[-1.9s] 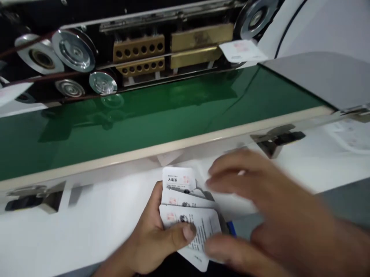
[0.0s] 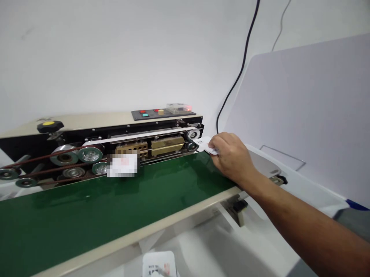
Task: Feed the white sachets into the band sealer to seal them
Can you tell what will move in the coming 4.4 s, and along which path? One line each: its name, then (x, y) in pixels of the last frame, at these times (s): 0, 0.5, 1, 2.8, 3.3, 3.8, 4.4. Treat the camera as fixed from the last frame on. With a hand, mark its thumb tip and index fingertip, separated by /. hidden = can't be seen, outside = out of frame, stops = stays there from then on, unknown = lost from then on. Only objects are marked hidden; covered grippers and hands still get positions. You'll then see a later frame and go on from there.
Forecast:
white printed sachet: (207, 145) (207, 144) (176, 164) (176, 164) (176, 164) (176, 164) hidden
white printed sachet: hidden hidden outside (222, 143) (205, 145) (187, 161) hidden
right hand: (217, 151)/(210, 150) (213, 146)/(206, 147) (191, 254)/(186, 228) (217, 140)/(228, 148) (206, 147)/(207, 146) (194, 197)/(197, 175) outside/(165, 257)

